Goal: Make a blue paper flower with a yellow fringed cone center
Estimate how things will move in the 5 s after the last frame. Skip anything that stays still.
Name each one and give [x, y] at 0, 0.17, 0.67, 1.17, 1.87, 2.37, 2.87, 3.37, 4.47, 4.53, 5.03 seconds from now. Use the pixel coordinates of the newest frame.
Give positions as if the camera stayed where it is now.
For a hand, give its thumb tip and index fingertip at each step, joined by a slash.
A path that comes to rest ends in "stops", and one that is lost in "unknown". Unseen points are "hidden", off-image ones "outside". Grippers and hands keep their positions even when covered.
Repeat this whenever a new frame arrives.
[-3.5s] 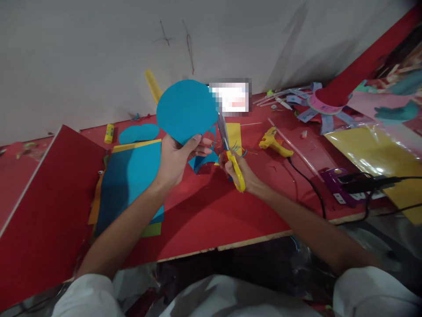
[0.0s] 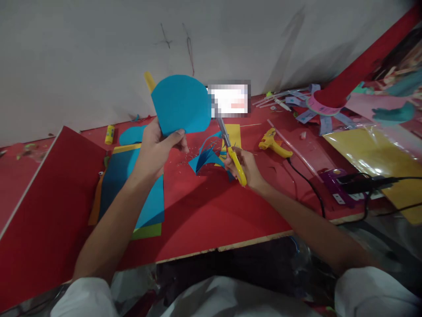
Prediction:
blue paper flower cutout: [181, 104] [175, 104] [184, 114] [182, 115] [183, 119] [183, 119] [182, 114] [179, 111] [223, 160] [224, 162] [215, 146]
yellow-handled scissors: hidden [232, 147] [228, 154] [225, 154] [225, 154] [225, 154] [227, 153] [226, 153] [237, 141] [233, 140] [223, 146]
left hand: [189, 130]/[180, 127] [191, 130]/[185, 132] [204, 136]/[201, 142] [203, 134]/[199, 141] [204, 137]/[201, 142] [205, 137]/[202, 144] [202, 134]/[198, 143] [198, 133]/[195, 143] [220, 171]/[220, 158] [219, 172]/[219, 156] [216, 160]/[207, 165]

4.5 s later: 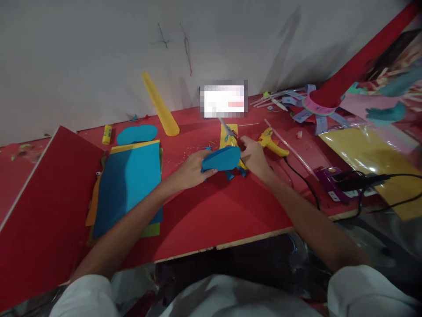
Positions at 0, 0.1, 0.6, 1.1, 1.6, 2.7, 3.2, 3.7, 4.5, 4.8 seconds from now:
blue paper flower cutout: [222, 159] [222, 162] [213, 145] [222, 150] [233, 139] [213, 159] [205, 159] [204, 158] [210, 163] [213, 163]
yellow-handled scissors: [235, 141] [231, 140] [222, 146] stops
blue paper offcut: [231, 173] [231, 173] [231, 173] [220, 170] [210, 162] [157, 154] stops
left hand: [219, 170]/[218, 157] [217, 171]/[218, 155] [214, 159]/[206, 165] [210, 169]/[207, 157] [202, 168]/[198, 158] [177, 150]/[179, 151] [197, 162]/[186, 170] [196, 162]/[185, 171] [203, 174]/[200, 162] [210, 182]/[205, 155]
right hand: [231, 147]/[240, 149] [232, 148]/[238, 147] [230, 145]/[229, 143] [227, 146]/[230, 151] [238, 136]/[245, 147] [225, 146]/[228, 157] [222, 151]/[220, 148] [220, 153]/[220, 148] [221, 152]/[221, 159] [220, 154]/[221, 157]

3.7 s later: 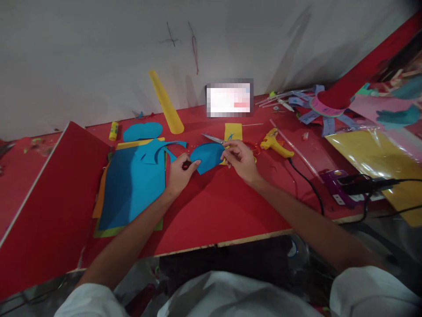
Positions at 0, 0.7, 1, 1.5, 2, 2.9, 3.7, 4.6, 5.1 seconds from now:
blue paper flower cutout: [207, 157] [213, 161] [216, 161] [206, 161] [207, 159] [210, 165] [204, 163] [209, 159] [209, 161]
left hand: [199, 160]/[188, 168] [206, 172]/[203, 160] [213, 180]/[209, 154] [197, 159]/[195, 159] [186, 154]/[181, 162] [199, 172]/[206, 165] [181, 153]/[180, 148] [187, 158]/[186, 149] [193, 159]/[193, 159]
right hand: [223, 152]/[224, 147] [225, 151]/[224, 157] [223, 152]/[224, 156] [219, 158]/[217, 147] [225, 152]/[224, 142] [223, 162]/[207, 158] [214, 183]/[210, 188] [227, 156]/[220, 149] [232, 151]/[229, 137]

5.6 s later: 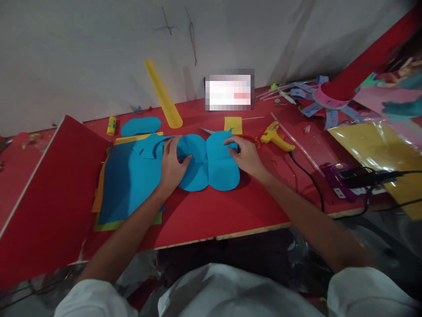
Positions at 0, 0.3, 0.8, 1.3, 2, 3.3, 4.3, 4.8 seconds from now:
stack of colored paper sheets: [131, 180] [131, 180] [131, 180] [131, 180] [131, 180] [131, 180] [119, 180] [128, 183]
left hand: [190, 154]/[182, 136] [207, 171]/[216, 163] [214, 180]/[221, 166] [214, 179]/[220, 166] [214, 179]/[220, 166] [167, 155]/[174, 143] [114, 148]/[116, 150] [139, 158]/[145, 146]
right hand: [230, 149]/[222, 145] [227, 150]/[220, 141] [239, 148]/[232, 135] [233, 151]/[230, 137] [240, 147]/[241, 136] [203, 176]/[199, 155] [204, 174]/[200, 157] [192, 175]/[179, 172]

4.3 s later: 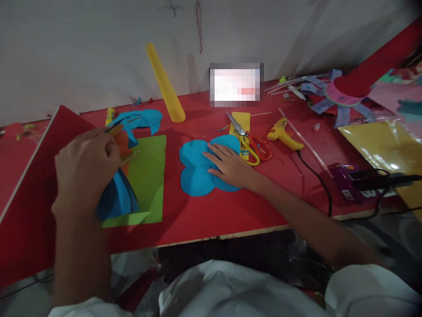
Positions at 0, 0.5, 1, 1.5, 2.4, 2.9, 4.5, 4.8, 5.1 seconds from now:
yellow paper cone: [167, 86] [167, 86] [167, 86] [167, 86] [167, 86] [169, 70] [211, 132] stops
stack of colored paper sheets: [119, 176] [128, 179] [122, 176] [122, 175] [132, 175] stops
white pen: hidden hidden hidden hidden [223, 135] [240, 128] [237, 135] [231, 134] [232, 135]
left hand: [112, 142]/[115, 144] [140, 153]/[146, 140] [147, 155]/[156, 140] [150, 156]/[157, 137] unknown
right hand: [208, 171]/[203, 153] [195, 172]/[181, 169] unknown

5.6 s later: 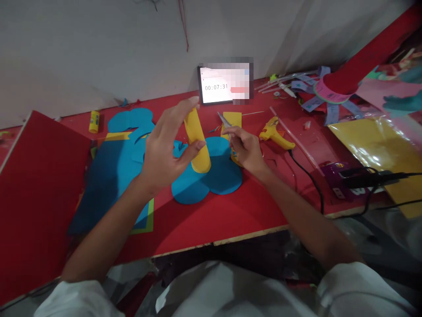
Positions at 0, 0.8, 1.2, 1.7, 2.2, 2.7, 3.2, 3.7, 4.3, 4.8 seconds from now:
blue paper flower cutout: [207, 173] [207, 173] [207, 173] [207, 173] [207, 173] [204, 173] [202, 171] [191, 147] [196, 149] [197, 168]
yellow paper cone: [197, 143] [106, 145] [119, 169] stops
white pen: [228, 135] [213, 149] [223, 148] [229, 146] [230, 145] [231, 145] [242, 130] [245, 130] [247, 132] [238, 144]
left hand: [206, 147]/[196, 101] [168, 126]/[171, 98] [198, 154]/[197, 140] [207, 158]/[204, 136] [203, 158]/[192, 138] [200, 156]/[187, 144] [197, 150]/[195, 147] [168, 138]/[163, 140] [179, 151]/[181, 145] [182, 154]/[185, 152]
right hand: [230, 132]/[221, 136] [212, 159]/[204, 153] [218, 149]/[211, 143] [223, 145]/[217, 140] [224, 143]/[219, 139] [225, 143]/[220, 139] [233, 134]/[227, 130] [231, 134]/[230, 132] [230, 136]/[240, 137] [220, 148]/[232, 147]

